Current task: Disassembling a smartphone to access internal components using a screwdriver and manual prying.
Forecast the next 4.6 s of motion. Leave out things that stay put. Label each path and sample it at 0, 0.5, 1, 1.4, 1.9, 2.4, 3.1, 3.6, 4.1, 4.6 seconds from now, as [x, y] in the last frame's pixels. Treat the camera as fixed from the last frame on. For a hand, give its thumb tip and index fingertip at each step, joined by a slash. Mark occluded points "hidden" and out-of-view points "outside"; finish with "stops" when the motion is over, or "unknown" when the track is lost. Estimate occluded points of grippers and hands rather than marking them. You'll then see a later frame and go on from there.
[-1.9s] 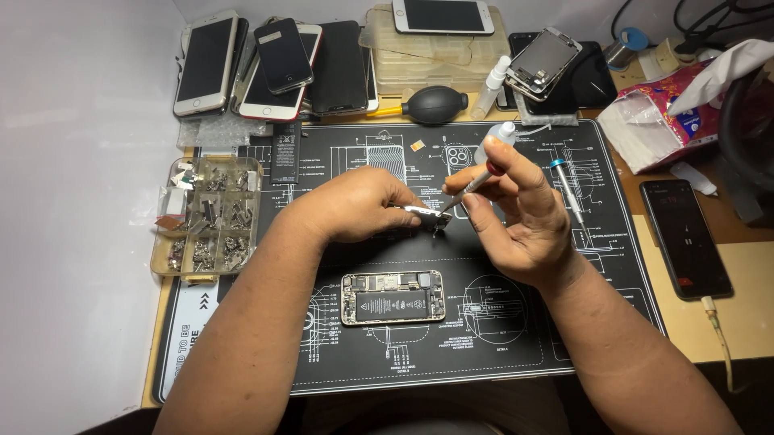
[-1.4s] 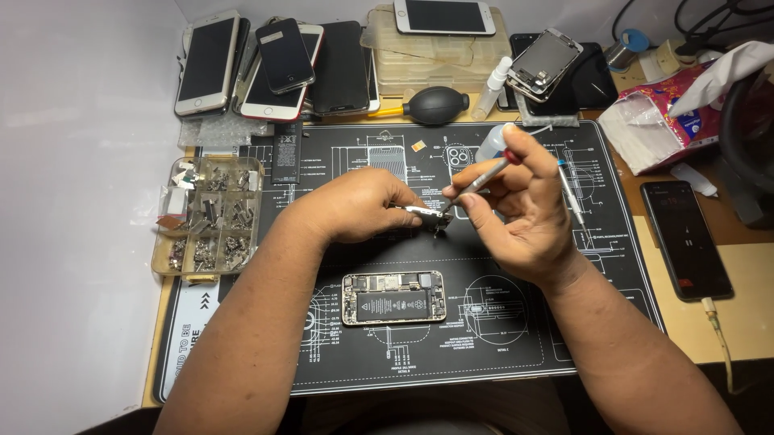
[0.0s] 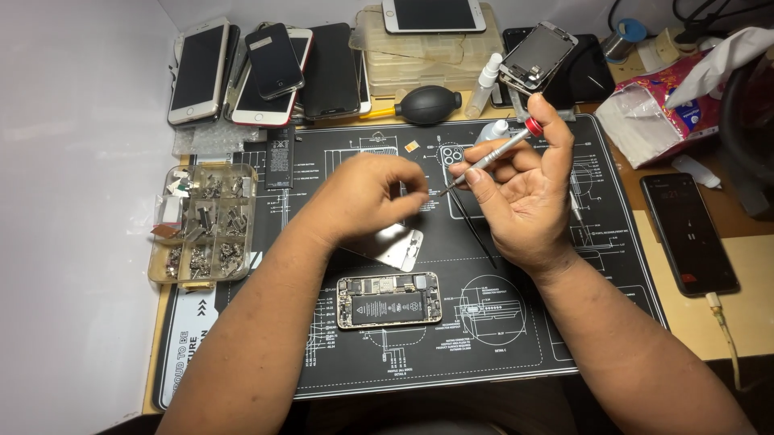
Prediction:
silver screwdriver with red cap: [490, 158] [493, 158] [496, 156] [495, 157] [495, 157] [497, 158] [521, 158] [469, 187] [469, 187] [448, 199]
detached white phone screen assembly: [387, 245] [387, 245] [387, 245] [387, 245] [387, 245] [383, 241] [427, 216] [421, 221] stops
left hand: [421, 199]/[420, 200] [383, 154]/[386, 157] [389, 154]/[393, 151] [378, 151]/[387, 146] [381, 158]/[392, 154] [371, 252]/[374, 206] [420, 223]/[421, 212] [428, 234]/[438, 227] stops
right hand: [473, 172]/[535, 103] [473, 176]/[526, 104] [474, 175]/[528, 105] [475, 176]/[528, 106] [475, 175]/[529, 105] [479, 175]/[532, 105] [497, 171]/[579, 100] [457, 209]/[489, 136] [456, 210]/[488, 138] [436, 213]/[457, 171]

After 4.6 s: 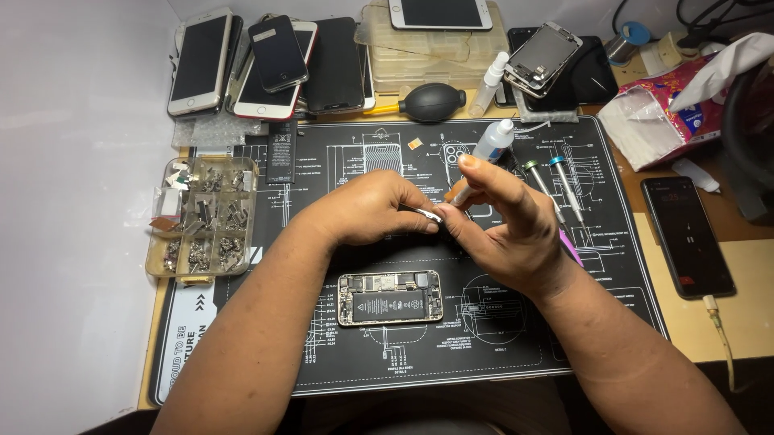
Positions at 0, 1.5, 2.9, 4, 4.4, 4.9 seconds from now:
silver screwdriver with red cap: [458, 196] [470, 193] [516, 151] [509, 156] stops
detached white phone screen assembly: [427, 217] [432, 217] [395, 228] stops
left hand: [435, 228]/[440, 228] [436, 228]/[442, 225] [424, 197]/[422, 186] [388, 154]/[389, 157] [394, 147]/[397, 143] [376, 145]/[386, 138]
right hand: [444, 210]/[468, 168] [460, 205]/[485, 157] [496, 167]/[565, 94] [490, 173]/[552, 100] stops

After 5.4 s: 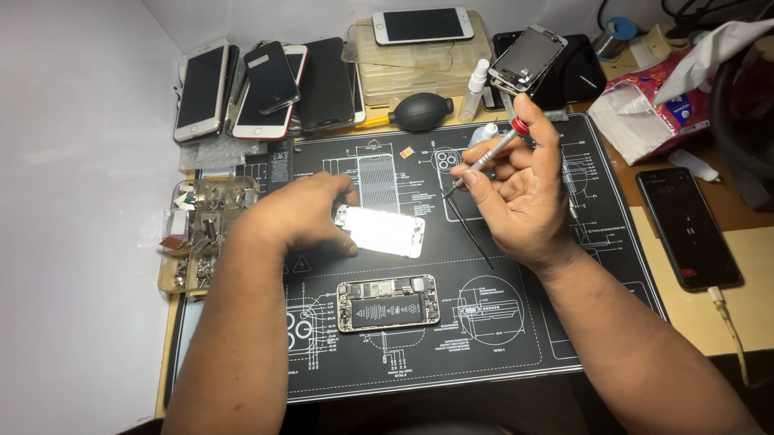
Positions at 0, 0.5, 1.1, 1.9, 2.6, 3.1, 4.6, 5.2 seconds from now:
silver screwdriver with red cap: [487, 158] [490, 155] [494, 155] [490, 155] [429, 199] [427, 202] [414, 221] [416, 219]
detached white phone screen assembly: [380, 231] [389, 229] [401, 225] [385, 213] [387, 219] stops
left hand: [352, 255]/[352, 209] [358, 246]/[369, 209] [385, 216]/[391, 215] [362, 210]/[377, 166] [384, 237]/[375, 174] stops
right hand: [470, 176]/[521, 102] [473, 171]/[526, 99] [474, 170]/[532, 96] [472, 173]/[524, 100] [422, 220]/[432, 154] [421, 221]/[429, 156] [418, 234]/[412, 183] [419, 237]/[411, 182]

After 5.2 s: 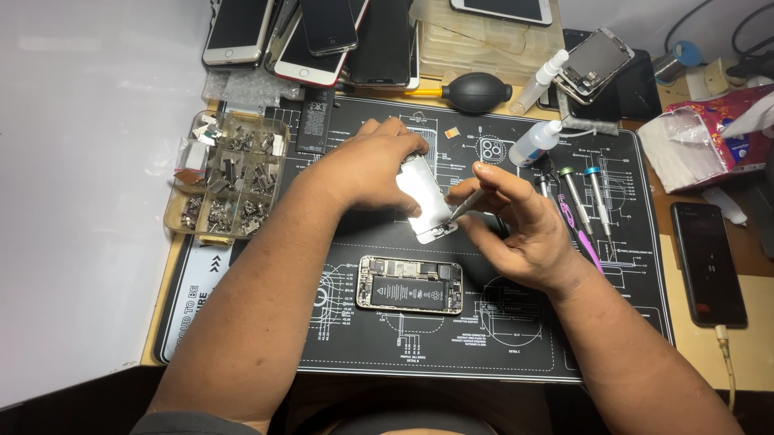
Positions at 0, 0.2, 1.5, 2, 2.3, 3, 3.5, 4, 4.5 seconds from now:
silver screwdriver with red cap: [467, 203] [468, 202] [488, 193] [455, 212] [457, 211] [452, 215] stops
left hand: [418, 216]/[419, 149] [419, 217]/[419, 149] [417, 214]/[427, 162] stops
right hand: [462, 223]/[475, 162] [470, 214]/[477, 160] [478, 213]/[509, 145] [454, 226]/[469, 172] [453, 225]/[469, 171] [446, 224]/[462, 178] [443, 228]/[443, 184] [449, 220]/[448, 185] [448, 224]/[449, 186]

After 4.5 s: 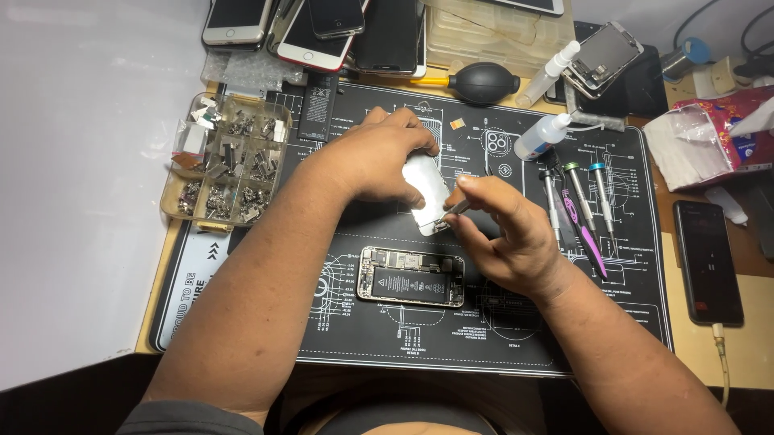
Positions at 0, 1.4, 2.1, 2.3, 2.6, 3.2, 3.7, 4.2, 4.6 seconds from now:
silver screwdriver with red cap: [458, 208] [473, 206] [516, 170] [504, 176] [500, 176] [486, 182] [473, 195] stops
detached white phone screen assembly: [424, 191] [426, 193] [437, 189] [437, 189] [433, 179] stops
left hand: [420, 206]/[432, 155] [421, 206]/[432, 154] [441, 207]/[434, 199] [424, 227]/[418, 226] [420, 252]/[446, 227] [422, 263]/[448, 236] [420, 262]/[446, 236] [421, 262]/[447, 235] [414, 253]/[441, 234]
right hand: [454, 216]/[457, 177] [464, 226]/[492, 169] [503, 188]/[541, 126] [493, 195]/[525, 132] [489, 195]/[521, 132] [478, 204]/[498, 142] [465, 211]/[480, 160] [469, 210]/[472, 179] [483, 210]/[481, 159]

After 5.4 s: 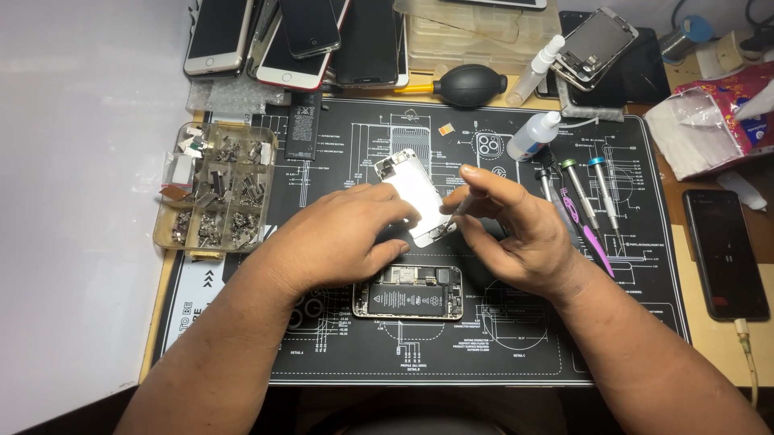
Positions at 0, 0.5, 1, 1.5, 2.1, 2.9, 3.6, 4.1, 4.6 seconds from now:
silver screwdriver with red cap: [462, 207] [469, 201] [473, 195] [478, 193] [456, 204] [457, 204] [468, 200] [522, 164] [564, 142]
left hand: [404, 246]/[414, 216] [405, 248]/[408, 227] [413, 232]/[410, 220] [424, 225]/[420, 229] [408, 221]/[403, 223] [406, 227]/[408, 229] [421, 234]/[418, 234] [403, 200]/[400, 204] [406, 135]/[411, 129]
right hand: [462, 221]/[463, 170] [466, 221]/[478, 158] [463, 216]/[497, 146] [466, 215]/[509, 150] [452, 226]/[467, 164] [451, 225]/[469, 162] [457, 222]/[487, 163] [500, 182]/[558, 118] [545, 155]/[628, 86]

